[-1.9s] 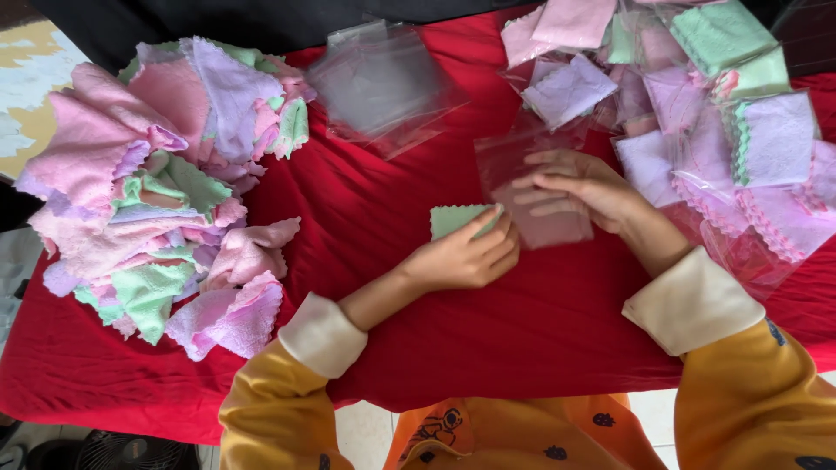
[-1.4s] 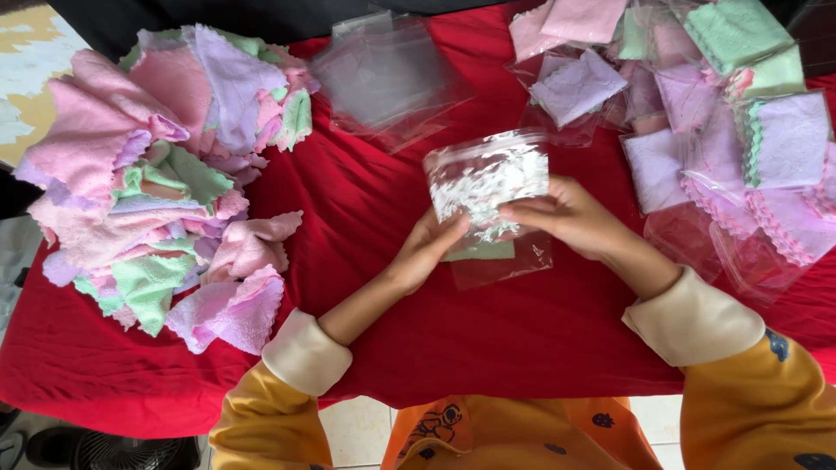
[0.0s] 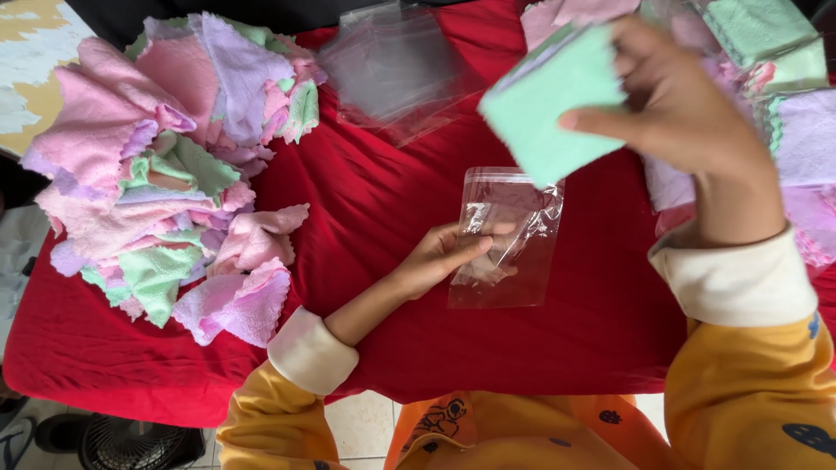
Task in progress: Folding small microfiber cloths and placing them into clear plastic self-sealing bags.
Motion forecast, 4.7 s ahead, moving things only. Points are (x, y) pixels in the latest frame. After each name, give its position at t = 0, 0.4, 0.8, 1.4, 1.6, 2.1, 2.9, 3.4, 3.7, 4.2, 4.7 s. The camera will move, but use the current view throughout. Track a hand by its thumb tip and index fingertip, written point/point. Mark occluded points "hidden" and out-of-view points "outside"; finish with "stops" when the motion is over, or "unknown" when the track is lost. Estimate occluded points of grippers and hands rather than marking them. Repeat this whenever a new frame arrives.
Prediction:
folded mint green cloth: (555, 104) (533, 164) (535, 174) (539, 184) (542, 193) (547, 214) (532, 220) (519, 213) (508, 198) (507, 230) (492, 224)
clear plastic bag: (506, 238) (500, 245) (500, 253) (498, 255) (495, 258) (484, 270) (484, 271) (474, 262) (471, 257) (475, 269) (473, 249)
left hand: (488, 246)/(511, 226) (487, 248)/(513, 230) (488, 249)/(511, 228) (486, 245)/(512, 226) (489, 248)/(511, 228) (488, 247)/(504, 204) (485, 245)/(497, 214) (472, 221)/(491, 204) (465, 220)/(484, 197) (470, 227)/(484, 199) (466, 218)/(474, 182)
right hand: (567, 122)/(575, 62) (539, 178)/(526, 123) (541, 185)/(518, 141) (547, 194)/(518, 156) (538, 199)/(525, 168) (544, 212)/(528, 201) (497, 224)/(480, 203) (488, 216)/(463, 185) (502, 193)/(483, 140) (490, 223)/(481, 173) (495, 204)/(485, 179)

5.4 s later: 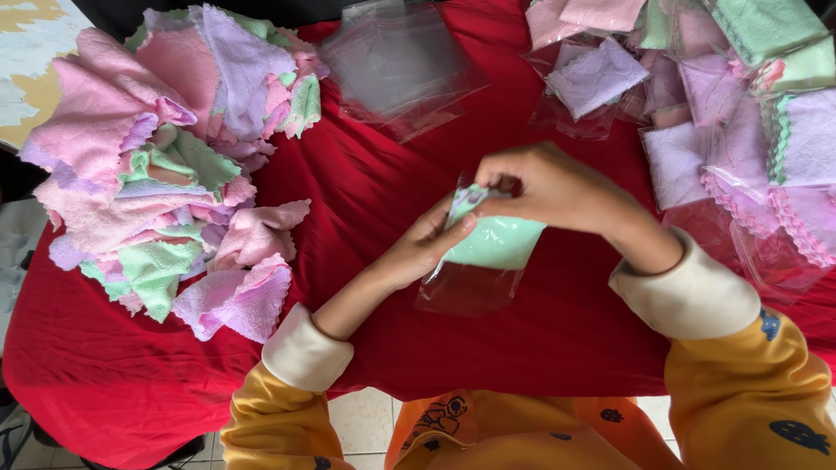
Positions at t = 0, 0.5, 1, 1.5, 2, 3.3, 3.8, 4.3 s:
folded mint green cloth: (494, 231) (480, 249) (470, 243) (455, 144) (398, 152) (412, 160) (420, 161) (419, 156)
clear plastic bag: (478, 249) (471, 248) (466, 235) (437, 151) (398, 157) (406, 162) (419, 162) (433, 170)
left hand: (470, 216)/(478, 183) (470, 213)/(479, 170) (461, 207)/(468, 159) (453, 204)/(430, 141) (386, 161)/(408, 147) (374, 156)/(414, 144) (397, 165)/(427, 149) (418, 170)/(445, 156)
right hand: (475, 209)/(483, 198) (479, 225)/(470, 219) (491, 251)/(483, 214) (482, 165)/(494, 113) (473, 174)/(437, 150) (430, 201)/(414, 176) (431, 201)/(413, 177) (428, 193)/(415, 172)

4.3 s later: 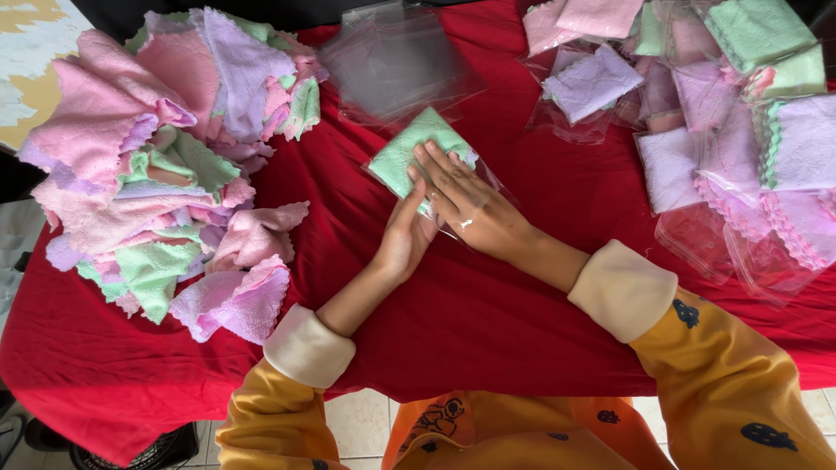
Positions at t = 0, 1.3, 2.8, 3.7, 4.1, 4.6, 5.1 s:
folded mint green cloth: (421, 159) (448, 204) (600, 144) stops
clear plastic bag: (435, 174) (452, 222) (605, 169) stops
lavender and green two-sided cloth: (242, 69) (242, 69) (242, 69) (491, 178) (569, 243) (462, 115) (446, 216)
left hand: (419, 173)/(446, 160) (455, 231)/(442, 172) (343, 146)/(329, 118) (468, 152)/(451, 155) (477, 234)/(489, 213) (354, 166)/(353, 162) (412, 233)/(398, 218)
right hand: (429, 196)/(416, 175) (437, 219)/(442, 168) (517, 165)/(518, 156) (507, 129)/(499, 116) (549, 169)/(504, 144) (567, 124)/(558, 122) (483, 246)/(479, 221)

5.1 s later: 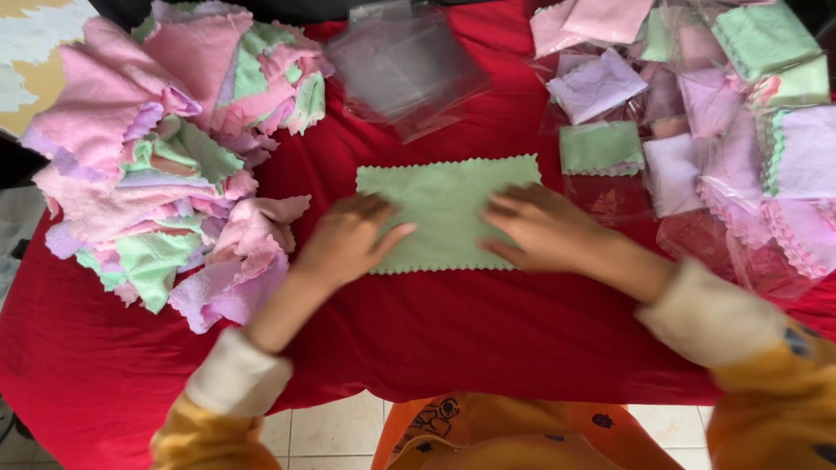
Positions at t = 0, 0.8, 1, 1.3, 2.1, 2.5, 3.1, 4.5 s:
lavender and green two-sided cloth: (448, 215) (455, 216) (454, 217) (453, 218) (480, 216) (481, 215) (475, 216) (436, 212)
left hand: (413, 231)/(400, 216) (404, 219)/(377, 178) (371, 230)/(339, 203) (363, 244)/(343, 248) (445, 202)/(448, 177) (451, 219)/(428, 170) (462, 251)/(445, 184) (411, 186)/(407, 168)
right hand: (484, 246)/(481, 221) (496, 205)/(512, 163) (514, 200)/(528, 160) (530, 180)/(521, 150) (456, 246)/(458, 208) (465, 251)/(460, 218) (535, 262)/(552, 252) (424, 261)/(419, 260)

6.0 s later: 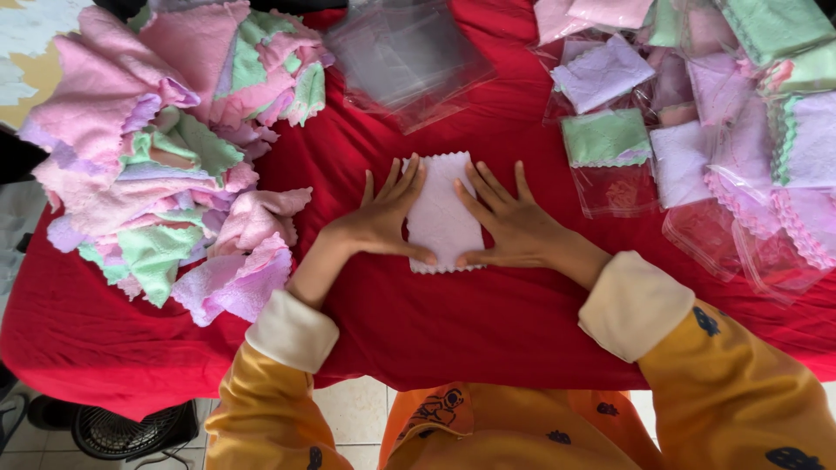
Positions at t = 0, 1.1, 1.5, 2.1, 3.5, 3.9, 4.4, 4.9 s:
clear plastic bag: hidden hidden hidden hidden (418, 61) (518, 159) (469, 192) (411, 155)
left hand: (441, 266)/(425, 170) (442, 268)/(442, 224) (428, 184)/(427, 195) (421, 180)/(406, 172) (440, 103)/(438, 104) (525, 228)/(524, 211) (448, 198)/(454, 156) (401, 159)/(421, 147)
right hand: (454, 268)/(455, 188) (472, 233)/(472, 227) (453, 184)/(457, 191) (429, 216)/(422, 179) (511, 156)/(503, 129) (529, 141)/(526, 119) (503, 156)/(488, 146) (497, 99)/(478, 111)

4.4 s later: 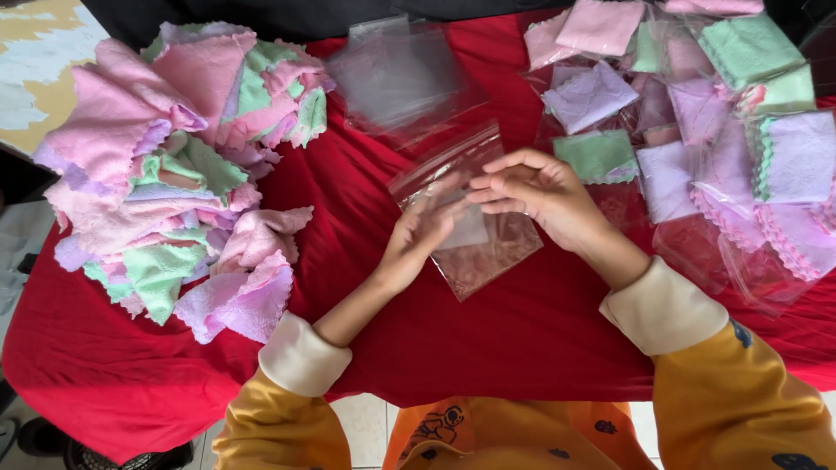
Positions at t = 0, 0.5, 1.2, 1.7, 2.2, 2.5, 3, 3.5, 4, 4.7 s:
lavender and green two-sided cloth: (451, 222) (451, 222) (457, 242) (507, 117) (476, 148) (489, 171) (501, 191) (502, 209) (484, 218) (480, 224)
clear plastic bag: (466, 211) (411, 177) (437, 210) (461, 233) (463, 235) (462, 239) (462, 246) (459, 268) stops
left hand: (446, 218)/(451, 178) (401, 181)/(420, 170) (409, 184)/(447, 185) (451, 218)/(470, 220) (455, 228)/(474, 221) (461, 230)/(473, 226) (460, 235)/(478, 212) (464, 248)/(475, 215) (456, 235)/(465, 203) (464, 249)/(470, 239)
right hand: (498, 178)/(484, 169) (491, 125)/(474, 136) (456, 236)/(460, 216) (518, 133)/(524, 108) (489, 156)/(507, 139) (500, 178)/(504, 154) (518, 200)/(500, 152) (516, 210)/(498, 163) (472, 218)/(464, 188) (473, 222)/(465, 184)

